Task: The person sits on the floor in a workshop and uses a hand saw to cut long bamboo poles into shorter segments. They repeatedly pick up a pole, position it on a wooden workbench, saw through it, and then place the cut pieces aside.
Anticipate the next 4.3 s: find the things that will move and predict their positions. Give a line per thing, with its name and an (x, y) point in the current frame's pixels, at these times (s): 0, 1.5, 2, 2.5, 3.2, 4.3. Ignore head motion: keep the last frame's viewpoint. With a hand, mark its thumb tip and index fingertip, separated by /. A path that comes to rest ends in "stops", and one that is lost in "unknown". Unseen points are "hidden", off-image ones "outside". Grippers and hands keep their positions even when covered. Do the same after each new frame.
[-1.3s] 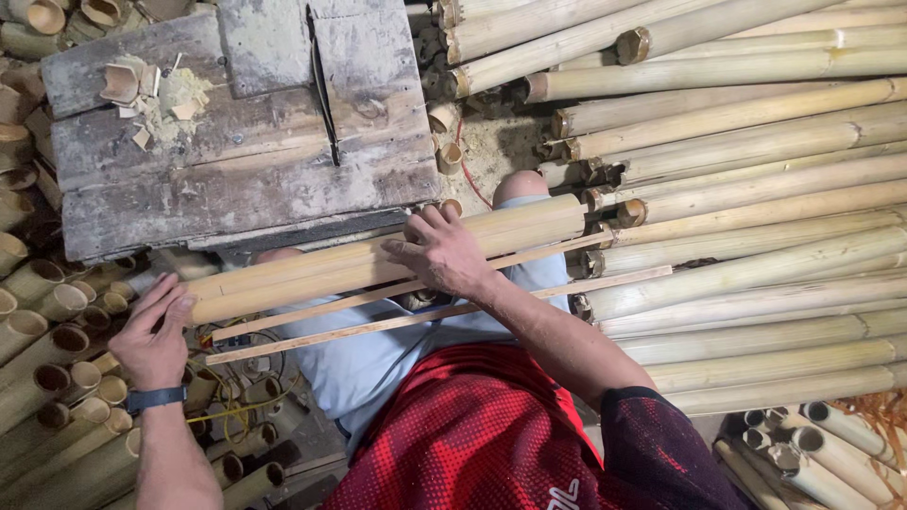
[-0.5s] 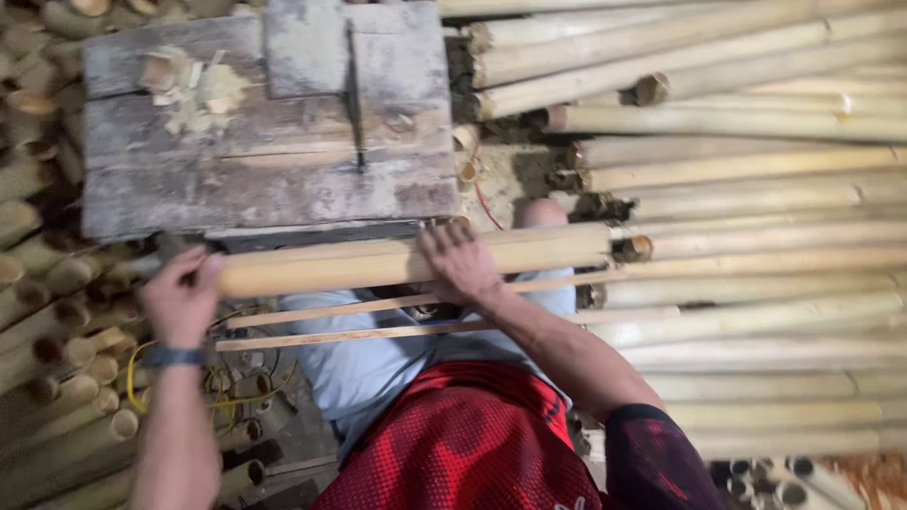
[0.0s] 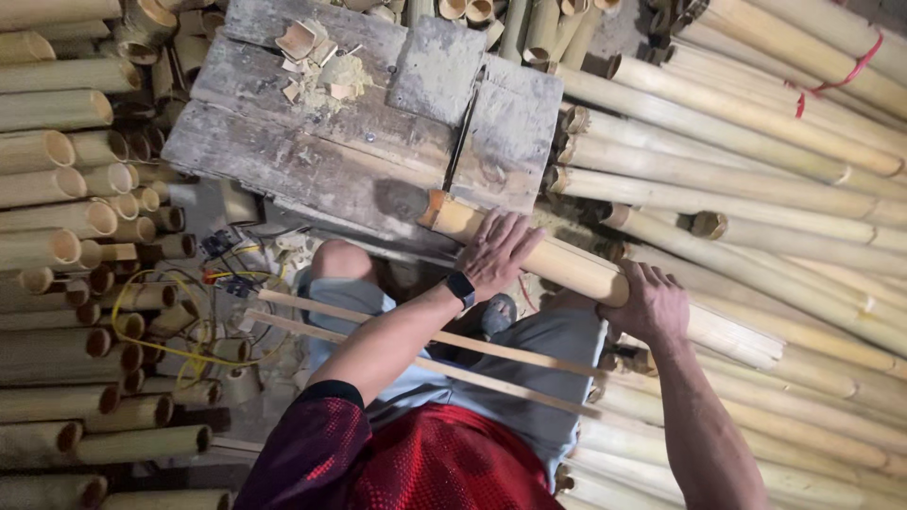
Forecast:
yellowish bamboo pole: (602, 280) (609, 218) (614, 216) (616, 213) (622, 220) (395, 174)
left hand: (517, 260)/(539, 227) (542, 225)/(540, 175) (549, 226)/(551, 171) (551, 224)/(552, 174) (552, 228)/(552, 168) (453, 310)/(446, 289)
right hand: (598, 308)/(620, 260) (615, 251)/(645, 212) (617, 249)/(644, 215) (610, 243)/(644, 209) (613, 249)/(646, 217) (441, 201)/(443, 221)

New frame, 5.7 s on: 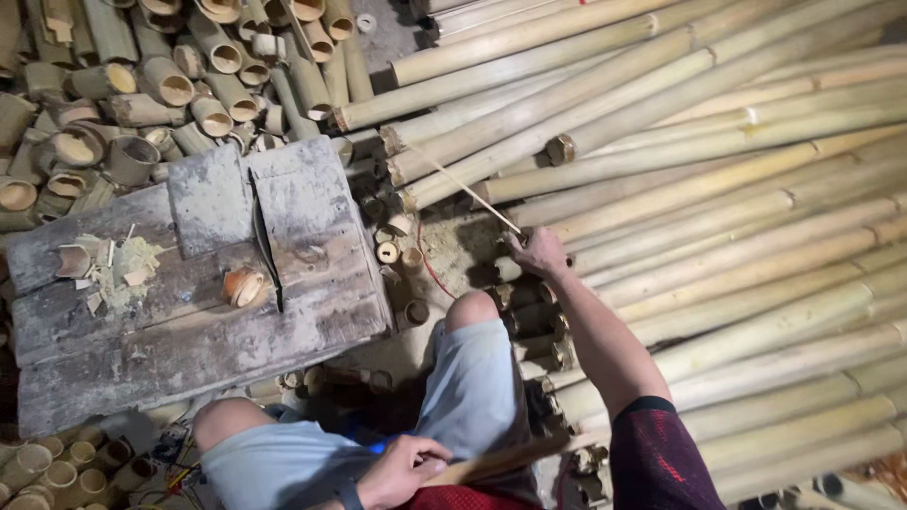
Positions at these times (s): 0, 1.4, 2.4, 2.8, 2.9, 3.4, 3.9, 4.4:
long pale green bamboo pole: hidden (525, 155) (294, 428) (333, 401) (336, 398) (335, 421) (362, 413) (326, 410)
thin bamboo measuring strip: (475, 195) (545, 223) (473, 305) (471, 359) (471, 359) (443, 416) (370, 490) (370, 490)
tan bamboo measuring strip: (489, 462) (440, 467) stops
long bamboo measuring strip: (503, 465) (469, 458) (469, 458) (469, 458) (469, 458) (469, 458) outside (499, 425)
small orange bamboo end piece: (245, 288) (245, 288) (245, 288) (244, 309) (235, 304) hidden hidden hidden
left hand: (445, 462)/(448, 452) (278, 309)/(237, 306) outside (239, 321)/(226, 293) (235, 322)/(227, 306) (312, 466)/(293, 402) (329, 457)/(311, 409) (263, 469)/(254, 419)
right hand: (506, 235)/(518, 240) (586, 242)/(601, 250) (467, 329)/(455, 282) (447, 390)/(445, 338) (446, 395)/(443, 341) (425, 443)/(412, 398) outside (478, 447)/(470, 430)

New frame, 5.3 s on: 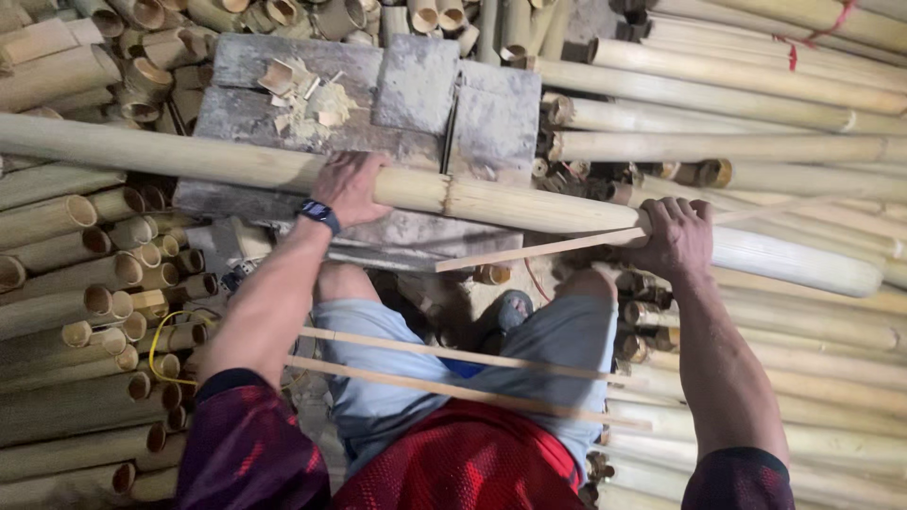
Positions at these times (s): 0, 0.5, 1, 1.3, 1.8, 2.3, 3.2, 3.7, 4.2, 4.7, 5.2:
long pale green bamboo pole: (432, 193) (444, 174) (437, 168) (432, 165) (432, 161) (430, 164) (205, 161) (263, 140) (329, 91) (386, 183) (370, 145)
long bamboo measuring strip: (638, 234) (642, 203) (635, 193) (637, 182) (636, 179) (642, 186) (623, 262) (642, 294) (706, 294) (746, 261) (603, 316)
whitish bamboo segment with node: hidden hidden hidden hidden hidden hidden (609, 278) (616, 310) (680, 299) (775, 198) (775, 198)
left hand: (388, 205)/(386, 164) (403, 185)/(390, 141) (395, 128)/(382, 136) (401, 128)/(385, 128) (401, 134)/(390, 139) (402, 130)/(393, 135) (277, 160)/(272, 164) (290, 141)/(184, 94) (376, 122)/(315, 23) (382, 152)/(315, 88) (214, 135)/(230, 113)
right hand: (617, 250)/(643, 213) (614, 230)/(641, 185) (624, 208)/(650, 174) (624, 206)/(647, 172) (626, 208)/(644, 171) (621, 222)/(653, 183) (609, 294)/(633, 247) (622, 327)/(646, 284) (693, 307)/(709, 275) (743, 234)/(766, 255) (610, 320)/(611, 301)

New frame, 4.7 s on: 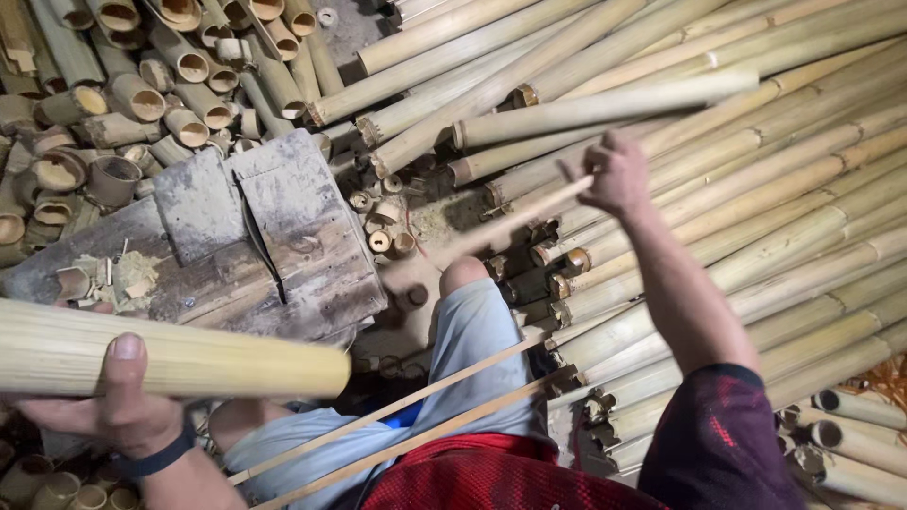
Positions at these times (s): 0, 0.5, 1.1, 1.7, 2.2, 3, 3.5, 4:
long pale green bamboo pole: (163, 360) (189, 298) (285, 348) (298, 353) (302, 353) (375, 290) (414, 232) (411, 216)
long bamboo measuring strip: (581, 186) (452, 332) (338, 331) (369, 316) (376, 313) hidden hidden hidden
left hand: (123, 348)/(25, 334) (4, 402)/(25, 363) (166, 387)/(180, 357) (160, 413)/(172, 395) (172, 403)/(181, 390) (270, 330)/(283, 321) (256, 314)/(213, 283) (243, 296)/(215, 277)
right hand: (564, 165)/(592, 172) (458, 333)/(452, 315) (340, 337)/(318, 321) (343, 339)/(319, 331) (350, 332)/(331, 324) (407, 301)/(384, 265) (422, 256)/(408, 217) (430, 237)/(404, 203)

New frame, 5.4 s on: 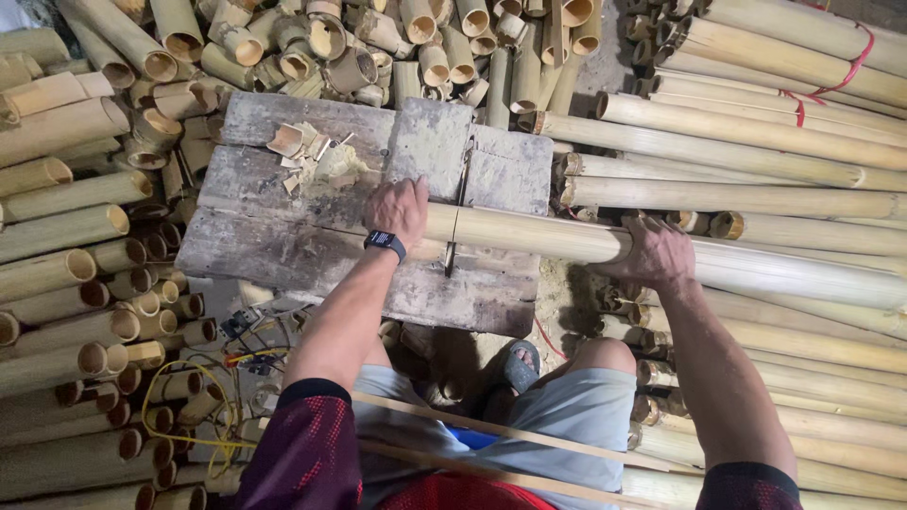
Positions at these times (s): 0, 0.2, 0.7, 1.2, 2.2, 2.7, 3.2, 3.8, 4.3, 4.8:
long pale green bamboo pole: (645, 252) (646, 253) (648, 306) (658, 358) (251, 209) outside hidden hidden hidden hidden
thin bamboo measuring strip: (503, 432) (503, 432) (503, 432) (503, 432) (503, 432) (503, 432) (503, 432) (538, 469) stops
tan bamboo measuring strip: (489, 473) (489, 473) (489, 473) (489, 473) (489, 473) (489, 473) (489, 473) (533, 481) (547, 484) (547, 484)
long bamboo measuring strip: hidden hidden hidden hidden (595, 320) (573, 328) (658, 376) (741, 429) (715, 468) (709, 345)
short bamboo offcut tube: hidden hidden (401, 257) (270, 72) hidden hidden hidden hidden hidden hidden
left hand: (425, 184)/(415, 194) (430, 202)/(418, 202) (400, 270)/(420, 237) (370, 216)/(384, 164) (299, 347)/(282, 332) (151, 351)/(152, 353) (250, 319)/(230, 309) (420, 467)/(438, 454) (428, 449)/(444, 419) (609, 345)/(618, 320)
right hand: (590, 273)/(623, 225) (595, 279)/(626, 235) (589, 311)/(615, 284) (576, 369)/(607, 320) (591, 321)/(609, 324) (559, 330)/(579, 331) (571, 350)/(583, 341) (666, 375)/(694, 363) (682, 385)/(696, 381) (687, 325)/(709, 337)

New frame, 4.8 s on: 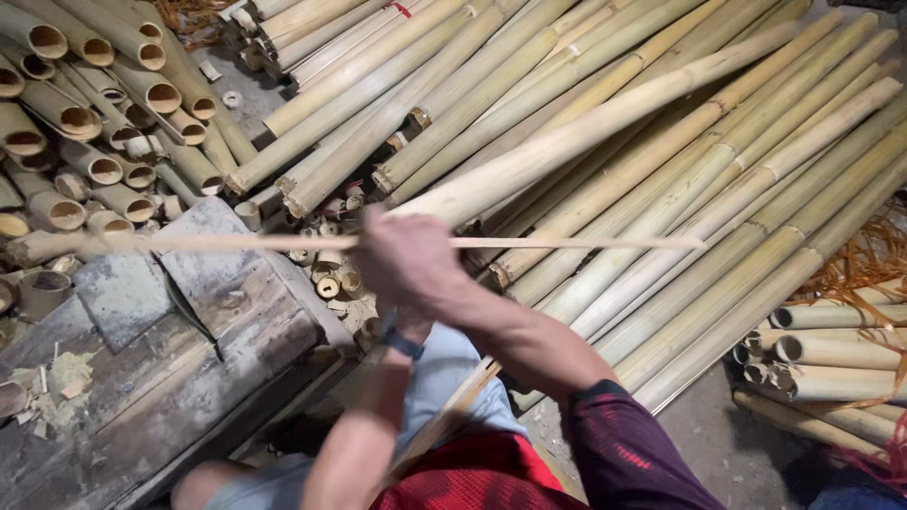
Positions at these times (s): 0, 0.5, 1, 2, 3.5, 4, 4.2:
long cream bamboo pole: (581, 139) (358, 261) (308, 324) (228, 337) (220, 313) (215, 314) (211, 315)
long bamboo measuring strip: (390, 244) (503, 217) (436, 265) (377, 235) (375, 219) (371, 219) (366, 219)
right hand: (358, 247)/(383, 239) (477, 248)/(478, 204) (429, 274)/(414, 240) (387, 244)/(361, 199) (391, 232)/(355, 180) (385, 233)/(352, 183) (386, 234)/(347, 181)

